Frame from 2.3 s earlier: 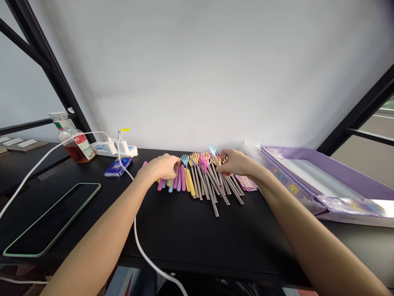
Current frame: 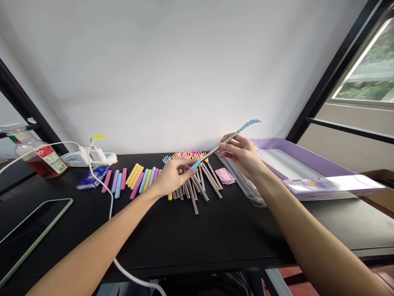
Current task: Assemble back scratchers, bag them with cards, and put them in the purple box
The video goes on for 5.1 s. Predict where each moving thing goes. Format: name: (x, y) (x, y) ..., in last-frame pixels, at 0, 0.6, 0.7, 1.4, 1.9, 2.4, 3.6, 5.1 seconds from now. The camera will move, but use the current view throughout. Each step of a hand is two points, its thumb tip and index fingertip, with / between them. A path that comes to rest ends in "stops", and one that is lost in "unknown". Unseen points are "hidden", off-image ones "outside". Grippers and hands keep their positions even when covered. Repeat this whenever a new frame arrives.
blue claw on telescopic metal rod: (228, 141) (229, 149) (228, 150) (217, 161) (217, 162) (218, 166) (212, 164) (240, 142)
blue handle grip: (191, 168) (188, 170) (188, 169) (185, 165) (190, 167) (195, 169) hidden (166, 157)
left hand: (199, 169)/(201, 162) (199, 168)/(200, 166) (199, 167)/(199, 167) (190, 167)/(189, 163) (197, 167)/(195, 166) (205, 169)/(196, 175) (195, 169)/(194, 167) (174, 157)/(173, 154)
right hand: (220, 145)/(222, 142) (218, 155)/(217, 153) (214, 158)/(213, 155) (222, 145)/(234, 157) (223, 153)/(238, 158) (217, 153)/(232, 160) (208, 167)/(210, 168) (272, 122)/(266, 135)

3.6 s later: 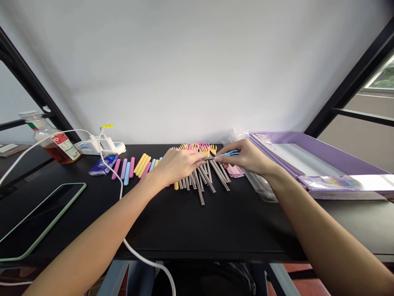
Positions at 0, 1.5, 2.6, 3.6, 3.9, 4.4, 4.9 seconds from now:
blue claw on telescopic metal rod: (220, 156) (253, 133) (230, 141) (232, 141) (246, 143) (218, 141) (215, 145)
blue handle grip: hidden (173, 147) (192, 150) (119, 150) (128, 143) (158, 154) hidden
left hand: (203, 160)/(201, 159) (181, 148)/(180, 145) (205, 152)/(198, 157) (195, 145)/(190, 152) (176, 145)/(165, 151) (204, 154)/(201, 136) (201, 151)/(195, 148)
right hand: (216, 159)/(218, 160) (292, 111)/(284, 126) (235, 129)/(247, 150) (338, 127)/(326, 140) (367, 141)/(356, 148) (245, 125)/(244, 151) (222, 136)/(222, 158)

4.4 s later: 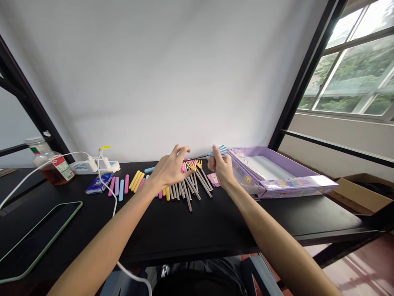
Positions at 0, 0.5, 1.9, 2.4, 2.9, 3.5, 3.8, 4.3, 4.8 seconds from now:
blue claw on telescopic metal rod: (200, 157) (198, 160) (201, 168) (201, 169) (198, 158) (194, 168) (190, 182) stops
blue handle grip: (153, 169) hidden (183, 176) (185, 176) (183, 172) (184, 200) (180, 220) (186, 213) (182, 212)
clear plastic bag: hidden hidden (233, 174) (232, 169) (232, 164) (192, 170) (186, 168) (180, 157) (175, 161)
left hand: (190, 168)/(187, 153) (188, 165)/(183, 163) (190, 175)/(191, 174) (190, 176)/(192, 175) (192, 168)/(194, 172) (189, 160)/(190, 168) (188, 160)/(192, 163) (189, 163)/(189, 156) unknown
right hand: (217, 145)/(219, 163) (202, 153)/(204, 170) (226, 168)/(230, 164) (235, 165)/(231, 160) (224, 159)/(226, 160) (190, 179)/(187, 179) (189, 182)/(184, 178) (189, 175)/(191, 176) (192, 178)/(195, 184)

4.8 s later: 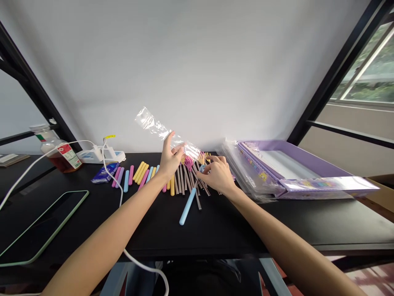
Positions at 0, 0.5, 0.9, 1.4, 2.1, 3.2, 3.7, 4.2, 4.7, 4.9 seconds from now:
blue claw on telescopic metal rod: (199, 174) (226, 149) (205, 157) (196, 162) (197, 170) (187, 153) (187, 155) (170, 146) (168, 142) (170, 146)
blue handle grip: (188, 206) (231, 182) (230, 183) (228, 182) (221, 175) (218, 168) (216, 167) (198, 159) (193, 160) (191, 160)
clear plastic bag: (182, 153) (176, 157) (179, 159) (176, 161) (178, 157) (188, 153) (184, 151) stops
right hand: (199, 172)/(203, 178) (222, 145)/(222, 151) (208, 166)/(203, 157) (206, 171)/(201, 167) (214, 177)/(211, 174) (213, 154)/(216, 158) (222, 147)/(223, 162) (210, 158)/(208, 161) (203, 167)/(210, 164) (215, 164)/(210, 153)

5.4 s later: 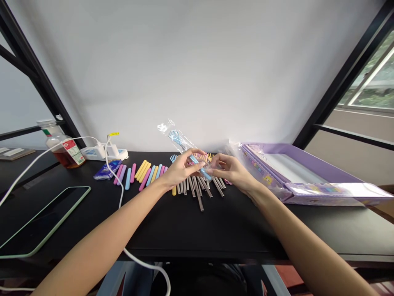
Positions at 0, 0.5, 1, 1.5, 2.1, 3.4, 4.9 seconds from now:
blue claw on telescopic metal rod: (180, 144) (189, 156) (199, 177) (202, 188) stops
blue handle grip: (200, 169) (205, 188) (208, 217) (210, 231) (213, 231) (214, 235) (213, 236)
clear plastic bag: (190, 155) (199, 170) (208, 206) (212, 218) (212, 217) (214, 220) (213, 222)
pink label card: (230, 177) (230, 177) (230, 177) (228, 170) (232, 165) (202, 153) (199, 160)
left hand: (207, 163)/(206, 156) (199, 158)/(199, 149) (206, 175)/(207, 160) (206, 172)/(205, 164) (198, 158)/(197, 158) (198, 152)/(202, 153) (198, 154)/(199, 151)
right hand: (208, 170)/(213, 168) (210, 192)/(219, 191) (223, 167)/(226, 169) (224, 171)/(224, 164) (232, 168)/(233, 165) (207, 157)/(203, 156) (202, 165)/(195, 162)

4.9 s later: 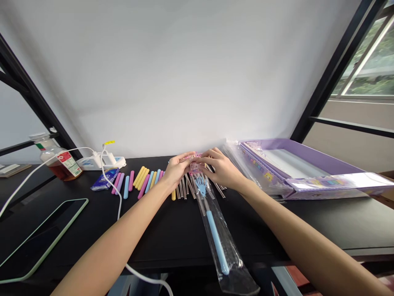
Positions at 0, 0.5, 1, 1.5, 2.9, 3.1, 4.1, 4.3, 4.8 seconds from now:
blue claw on telescopic metal rod: (203, 193) (201, 191) (199, 191) (200, 190) (269, 122) (265, 155) hidden hidden hidden
blue handle grip: (217, 241) (216, 235) (216, 236) (214, 235) (285, 150) (284, 172) hidden hidden hidden
clear plastic bag: (216, 225) (214, 219) (215, 222) (213, 221) (276, 135) (273, 161) hidden hidden hidden
pink label card: (196, 163) (196, 163) (192, 167) (193, 165) (261, 102) (256, 143) (251, 146) stops
left hand: (195, 156)/(196, 153) (194, 155)/(196, 154) (200, 169)/(197, 165) (200, 174)/(198, 158) (245, 150)/(242, 138) (269, 169)/(269, 160) (189, 168)/(187, 173) (183, 170)/(182, 175) (174, 180)/(173, 174)
right hand: (201, 167)/(193, 164) (202, 166)/(196, 163) (200, 185)/(214, 179) (197, 182)/(212, 180) (272, 140)/(274, 142) (271, 163)/(280, 163) (212, 166)/(211, 165) (213, 177)/(212, 172) (209, 164)/(210, 162)

